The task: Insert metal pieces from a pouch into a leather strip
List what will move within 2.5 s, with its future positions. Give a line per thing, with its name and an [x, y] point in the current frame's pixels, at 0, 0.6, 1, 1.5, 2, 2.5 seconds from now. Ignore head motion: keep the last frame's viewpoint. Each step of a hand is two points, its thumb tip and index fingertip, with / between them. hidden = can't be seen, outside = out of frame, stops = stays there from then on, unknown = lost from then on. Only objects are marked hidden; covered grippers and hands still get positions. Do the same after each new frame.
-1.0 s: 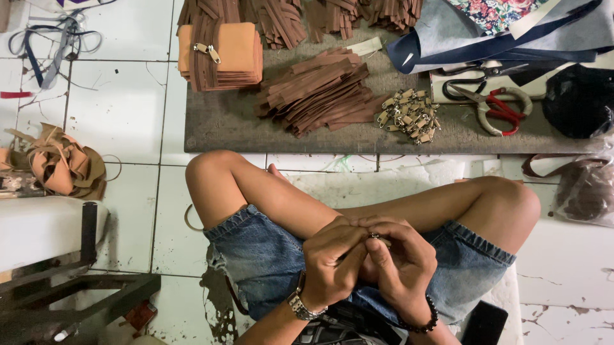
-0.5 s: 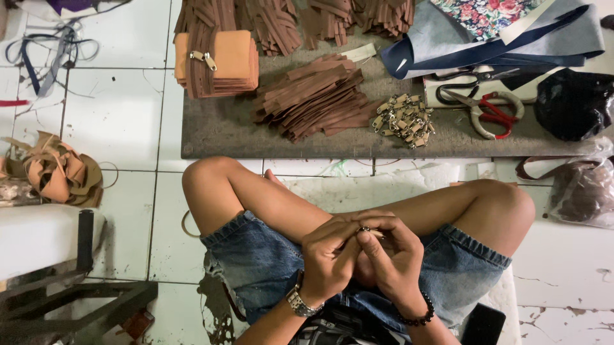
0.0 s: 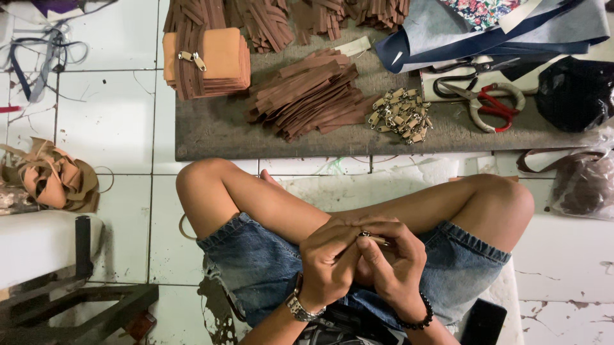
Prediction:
brown zipper strip: hidden [354, 235] [356, 229] [342, 217] [349, 206] [341, 201]
metal zipper slider: [370, 237] [372, 226] [411, 196] hidden hidden hidden
left hand: [362, 234]/[373, 239] [367, 230]/[368, 226] [357, 218]/[353, 241] [343, 211]/[347, 212] [350, 198]/[354, 205] [342, 195]/[347, 202]
right hand: [363, 239]/[363, 231] [366, 228]/[363, 221] [419, 196]/[412, 193] [435, 150]/[426, 153] [436, 125]/[436, 121] [449, 114]/[445, 117]

